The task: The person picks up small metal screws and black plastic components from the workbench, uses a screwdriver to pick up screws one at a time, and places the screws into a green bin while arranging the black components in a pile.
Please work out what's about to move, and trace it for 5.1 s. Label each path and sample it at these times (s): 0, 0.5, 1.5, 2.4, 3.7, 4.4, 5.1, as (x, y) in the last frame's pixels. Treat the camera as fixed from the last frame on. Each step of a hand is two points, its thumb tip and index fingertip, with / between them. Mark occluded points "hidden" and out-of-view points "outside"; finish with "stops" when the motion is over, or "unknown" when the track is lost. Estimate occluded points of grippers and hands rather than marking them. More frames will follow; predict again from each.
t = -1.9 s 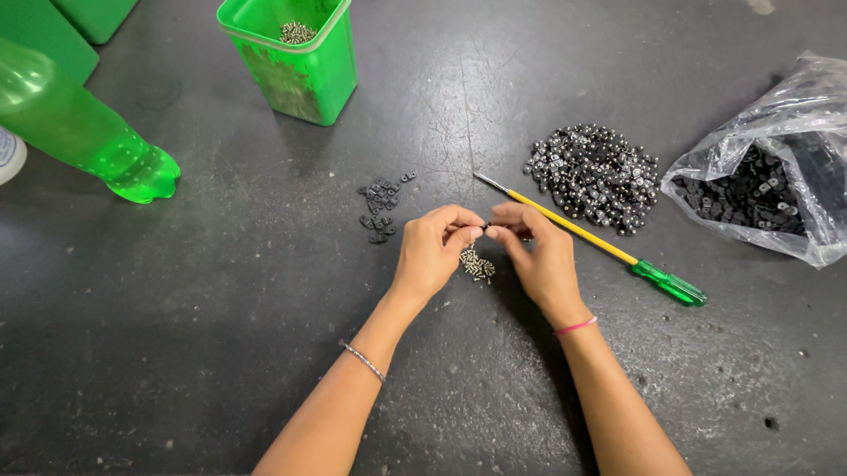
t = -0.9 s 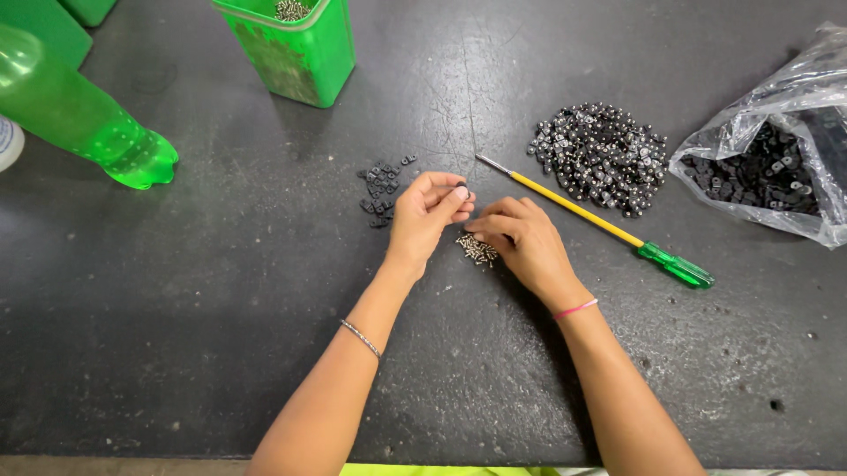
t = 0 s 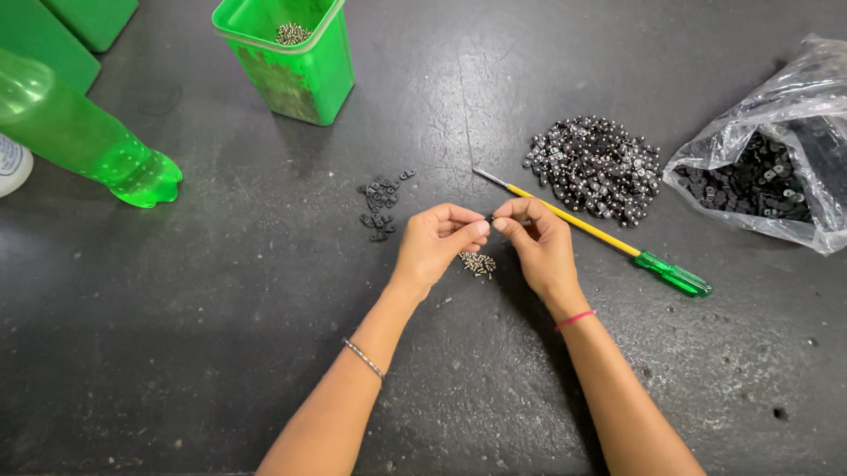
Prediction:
small black plastic component: hidden hidden hidden hidden (463, 214) (480, 224) (488, 229)
left hand: (480, 226)/(480, 223) (483, 231)/(482, 224) (481, 224)/(477, 211) (395, 200)/(390, 196) (460, 220)/(460, 211) (476, 231)/(473, 222) (479, 233)/(481, 225)
right hand: (499, 223)/(501, 219) (497, 226)/(497, 218) (496, 224)/(496, 220) (549, 196)/(546, 187) (492, 227)/(491, 217) (489, 232)/(493, 224) (493, 233)/(495, 227)

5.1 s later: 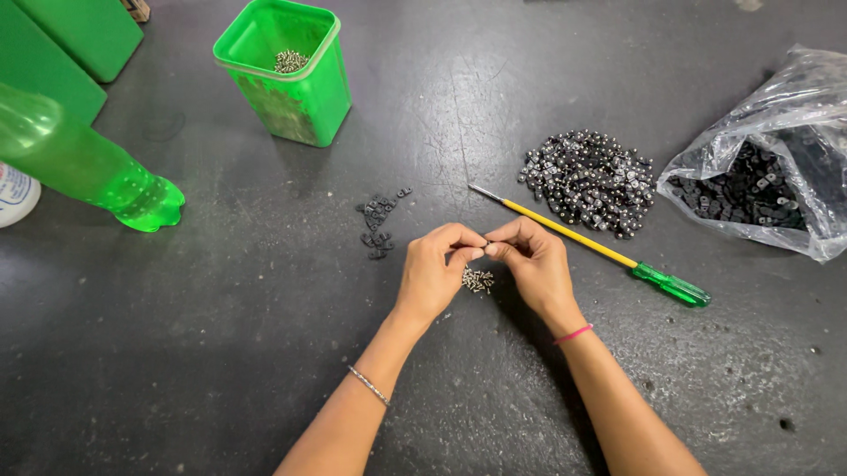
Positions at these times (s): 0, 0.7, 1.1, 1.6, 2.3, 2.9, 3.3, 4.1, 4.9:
small black plastic component: (486, 243) (454, 219) (461, 227) (478, 236) (486, 246) (475, 244) hidden hidden hidden
left hand: (476, 247)/(478, 239) (449, 224)/(452, 216) (459, 236)/(458, 226) (473, 244)/(471, 237) (479, 250)/(478, 243) (466, 245)/(468, 239) (467, 243)/(461, 222) (402, 248)/(387, 230) (393, 210)/(395, 194)
right hand: (491, 246)/(493, 240) (471, 269)/(462, 259) (475, 253)/(478, 245) (486, 243)/(491, 238) (491, 246)/(492, 240) (482, 251)/(485, 246) (517, 219)/(519, 216) (545, 207)/(547, 202) (524, 220)/(524, 212)

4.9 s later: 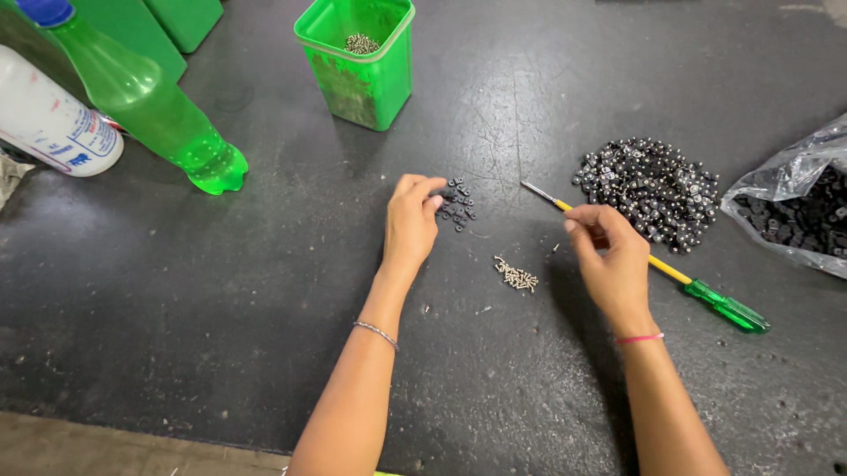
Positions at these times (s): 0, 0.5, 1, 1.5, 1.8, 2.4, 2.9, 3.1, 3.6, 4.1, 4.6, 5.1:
small black plastic component: hidden hidden hidden hidden (502, 226) (505, 232) (515, 236) (522, 240) (526, 242) (530, 244) (500, 222) (502, 224)
left hand: (438, 200)/(443, 184) (469, 216)/(475, 208) (471, 214)/(466, 207) (516, 250)/(513, 243) (497, 225)/(495, 221) (502, 234)/(506, 225) (509, 241)/(508, 232) (517, 244)/(515, 238) (520, 246)/(520, 240) (524, 249)/(525, 239) (491, 220)/(491, 215) (498, 227)/(504, 217)
right hand: (572, 223)/(573, 215) (565, 228)/(564, 219) (532, 248)/(530, 237) (539, 252)/(533, 240) (545, 253)/(539, 241) (526, 270)/(517, 257) (533, 251)/(537, 242) (533, 247)/(537, 241) (532, 248)/(536, 239) (536, 247)/(539, 240) (526, 266)/(517, 253) (521, 269)/(519, 259)

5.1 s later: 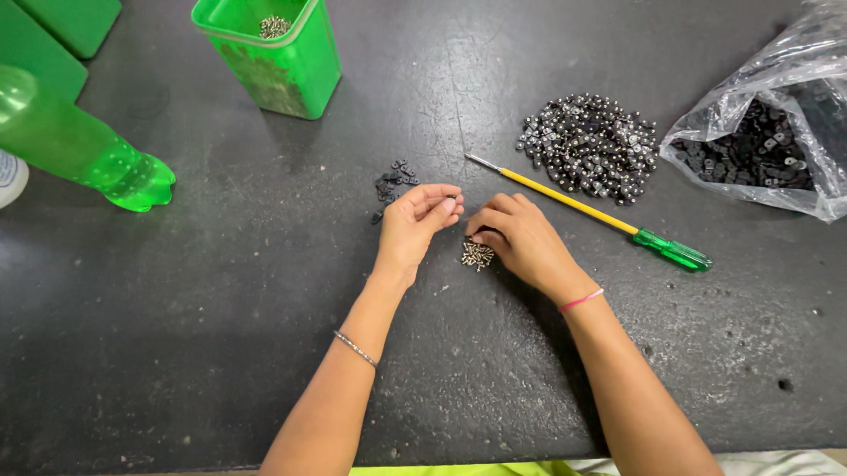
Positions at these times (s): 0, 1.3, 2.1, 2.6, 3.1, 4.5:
yellow screwdriver with green handle: (589, 210) (589, 210) (589, 210) (589, 210) (588, 212) (559, 223)
small black plastic component: (454, 198) (477, 213) (480, 215) (472, 207) (449, 192) (422, 182)
left hand: (450, 201)/(455, 191) (471, 219)/(468, 216) (474, 223)/(472, 215) (468, 215)/(472, 197) (444, 196)/(453, 185) (417, 185)/(421, 175)
right hand: (478, 240)/(474, 231) (485, 218)/(489, 211) (485, 218)/(487, 213) (483, 215)/(477, 207) (535, 192)/(538, 181) (489, 211)/(494, 199)

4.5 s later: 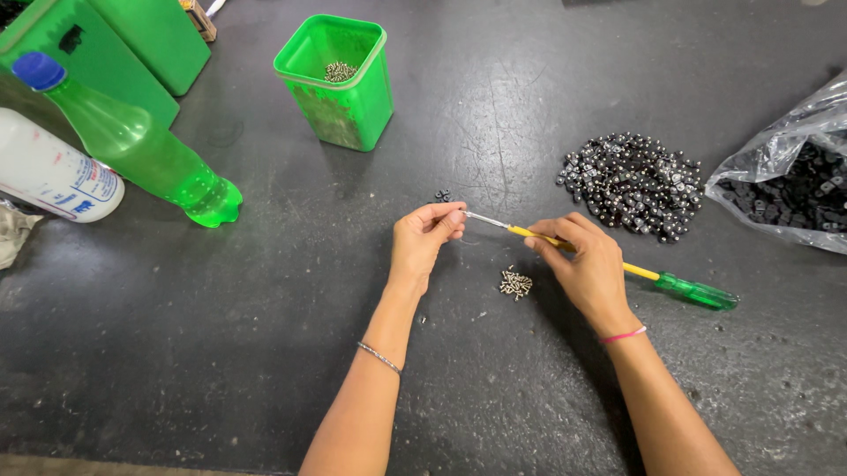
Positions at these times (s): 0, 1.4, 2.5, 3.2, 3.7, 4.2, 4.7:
yellow screwdriver with green handle: (601, 258) (607, 247) (602, 246) (601, 246) (602, 246) (603, 244) (638, 256)
right hand: (529, 242)/(534, 231) (539, 235)/(549, 228) (542, 232)/(551, 234) (536, 241)/(553, 232) (539, 241)/(555, 233) (542, 237)/(550, 235) (572, 223)/(570, 205)

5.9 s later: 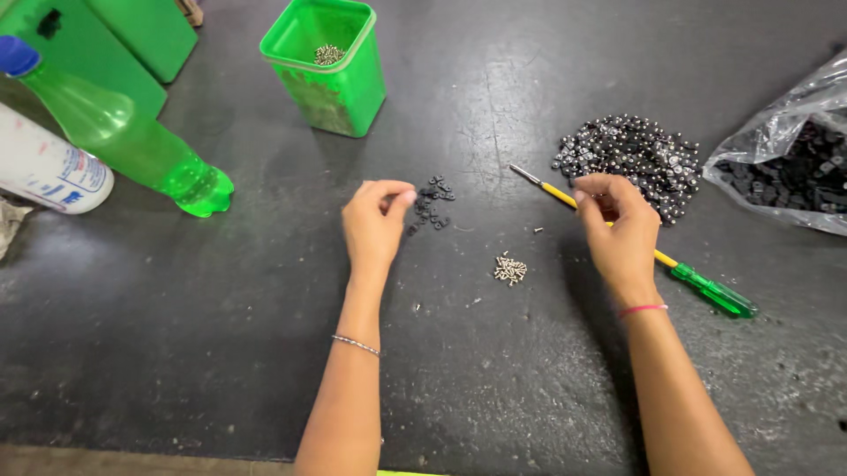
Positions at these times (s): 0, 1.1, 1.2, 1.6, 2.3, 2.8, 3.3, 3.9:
small black plastic component: hidden (489, 226) (493, 228) (505, 230) (514, 233) (482, 204) (471, 203) (485, 212)
pile of small metal screws: (510, 270) (510, 270) (510, 270) (510, 270) (510, 270) (510, 270) (523, 258) (536, 246)
left hand: (410, 194)/(407, 189) (482, 227)/(486, 215) (486, 230)/(489, 220) (499, 237)/(497, 229) (508, 238)/(507, 231) (477, 212)/(472, 207) (468, 206)/(463, 202) (479, 215)/(479, 210)
right hand: (581, 196)/(582, 185) (514, 239)/(514, 232) (516, 235)/(518, 227) (516, 234)/(519, 228) (521, 235)/(519, 231) (505, 251)/(502, 241) (496, 252)/(499, 244) (540, 231)/(522, 226)

